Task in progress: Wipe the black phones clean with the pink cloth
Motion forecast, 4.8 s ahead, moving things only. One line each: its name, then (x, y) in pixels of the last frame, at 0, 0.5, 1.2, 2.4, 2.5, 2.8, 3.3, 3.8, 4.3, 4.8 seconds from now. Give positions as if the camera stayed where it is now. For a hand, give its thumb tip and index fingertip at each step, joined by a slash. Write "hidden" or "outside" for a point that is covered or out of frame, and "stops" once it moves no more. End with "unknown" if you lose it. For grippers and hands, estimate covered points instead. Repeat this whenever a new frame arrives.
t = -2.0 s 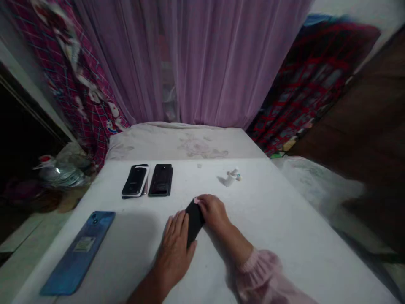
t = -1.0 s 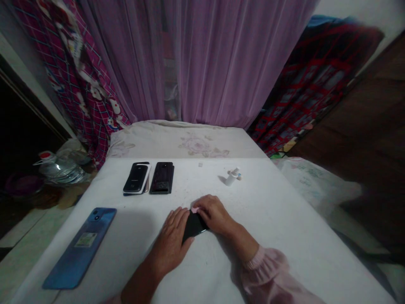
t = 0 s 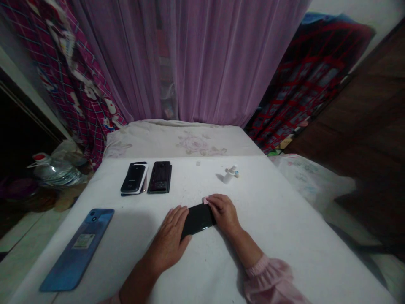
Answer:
small pink cloth: (206, 201) (212, 207) (205, 204) (213, 214) (204, 221) (211, 223) (209, 201) (210, 201) (192, 209) (208, 217)
left hand: (187, 233)/(190, 211) (188, 233)/(190, 210) (187, 232)/(191, 210) (187, 232)/(190, 210) (187, 232)/(190, 211) (187, 232)/(190, 211) (187, 231)/(192, 211) (186, 233)/(189, 209) (179, 234)/(180, 211) (181, 233)/(181, 210)
right hand: (211, 202)/(205, 200) (216, 209)/(209, 206) (210, 204)/(203, 202) (219, 217)/(211, 213) (209, 223)/(202, 219) (214, 226)/(208, 223) (214, 202)/(208, 200) (214, 200)/(208, 201) (194, 209)/(189, 210) (213, 219)/(205, 217)

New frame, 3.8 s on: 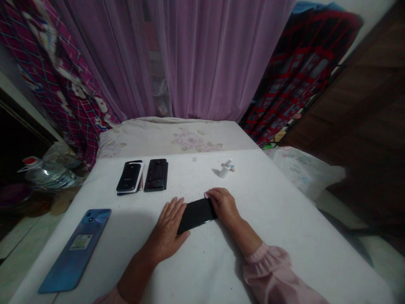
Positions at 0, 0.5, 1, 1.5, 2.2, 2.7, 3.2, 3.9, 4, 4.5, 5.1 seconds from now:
small pink cloth: (207, 195) (189, 204) (205, 210) (211, 217) (199, 200) (214, 212) (203, 197) (197, 201) (210, 199) (216, 216) (196, 222)
left hand: (184, 228)/(186, 205) (177, 229)/(177, 207) stops
right hand: (211, 194)/(205, 195) (191, 204)/(186, 205) (210, 212)/(202, 211) (213, 218)/(207, 215) (205, 200)/(199, 198) (220, 216)/(214, 211) (207, 196)/(202, 196) (202, 201)/(196, 201) (214, 200)/(208, 200) (223, 221)/(215, 215) (201, 223)/(193, 223)

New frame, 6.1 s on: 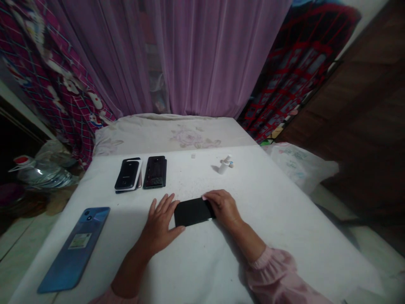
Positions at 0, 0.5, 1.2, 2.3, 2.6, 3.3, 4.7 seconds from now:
small pink cloth: (204, 198) (195, 202) (205, 228) (201, 211) (207, 187) (193, 194) (205, 190)
left hand: (179, 224)/(179, 203) (178, 223)/(178, 203) (179, 201)/(179, 195) (195, 226)/(191, 203) (195, 227)/(191, 202) (195, 226)/(187, 200) (184, 217)/(187, 195)
right hand: (208, 197)/(202, 198) (199, 202)/(193, 202) (211, 228)/(202, 227) (205, 212)/(198, 211) (210, 187)/(205, 187) (196, 194)/(191, 195) (210, 192)/(204, 192)

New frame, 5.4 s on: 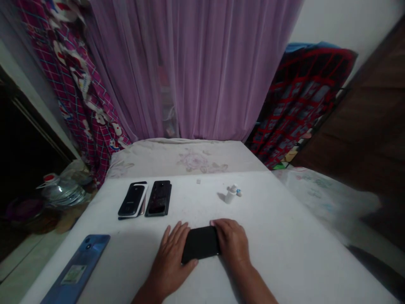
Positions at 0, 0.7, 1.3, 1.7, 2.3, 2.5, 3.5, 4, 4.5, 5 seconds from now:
black smartphone: (200, 243) (200, 249) (195, 240) (198, 236) stops
small pink cloth: (212, 223) (208, 225) (209, 233) (208, 236) (203, 239) (206, 237) (209, 245) (212, 248) (210, 250) (211, 243)
left hand: (189, 258)/(191, 229) (192, 259)/(191, 231) (192, 255)/(190, 228) (197, 247)/(194, 227) (197, 243)/(194, 244) (197, 239)/(192, 240) (202, 238)/(201, 246) (208, 258)/(206, 234) (204, 251)/(204, 248) (199, 244)/(201, 247)
right hand: (218, 224)/(212, 223) (214, 226)/(208, 222) (221, 232)/(214, 227) (214, 234)/(208, 230) (208, 240)/(204, 234) (215, 236)/(211, 234) (216, 237)/(211, 225) (214, 233)/(213, 233) (216, 235)/(212, 224) (211, 238)/(208, 234)

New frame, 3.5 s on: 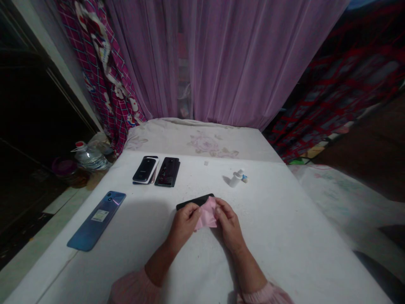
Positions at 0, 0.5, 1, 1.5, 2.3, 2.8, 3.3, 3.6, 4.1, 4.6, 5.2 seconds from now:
black smartphone: (196, 207) (196, 207) (196, 207) (196, 207) (195, 211) (196, 210) (197, 211) stops
small pink cloth: (207, 215) (210, 218) (207, 219) (209, 214) (205, 200) (210, 196) (203, 197) (210, 199) (202, 201) (192, 202) (216, 210)
left hand: (202, 209)/(200, 215) (204, 225)/(206, 206) (202, 219)/(202, 216) (199, 212)/(200, 216) (190, 222)/(190, 200) (189, 220)/(189, 201) (187, 221)/(189, 197) (183, 220)/(182, 200) stops
right hand: (214, 209)/(212, 199) (213, 206)/(212, 207) (215, 208)/(213, 199) (210, 210)/(208, 207) (209, 204)/(203, 196) (211, 198)/(207, 194) (204, 200)/(201, 197) (211, 200)/(208, 198) (204, 204)/(200, 200) (193, 208)/(188, 201) (218, 216)/(211, 209)

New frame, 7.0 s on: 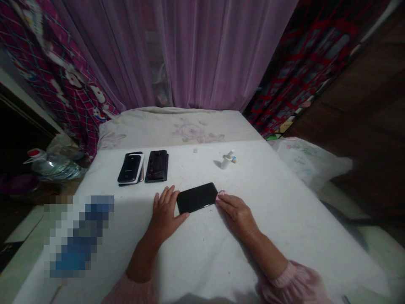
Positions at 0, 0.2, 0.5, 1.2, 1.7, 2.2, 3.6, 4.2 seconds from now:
black smartphone: (197, 199) (198, 199) (197, 199) (192, 200) (191, 200) (194, 202) (182, 193) (183, 191)
small pink cloth: (220, 196) (209, 199) (206, 190) (204, 205) (191, 177) (211, 198) (199, 171) (197, 172)
left hand: (183, 211)/(180, 193) (183, 211)/(180, 193) (183, 211)/(180, 193) (191, 207)/(182, 193) (191, 208)/(182, 192) (187, 210)/(191, 194) (178, 203)/(182, 192) (176, 201)/(182, 191)
right hand: (220, 206)/(213, 201) (207, 210)/(200, 205) (209, 196)/(199, 193) (206, 214)/(197, 209) (193, 179)/(187, 178) (214, 199)/(208, 196) (200, 177)/(193, 173) (197, 179)/(189, 176)

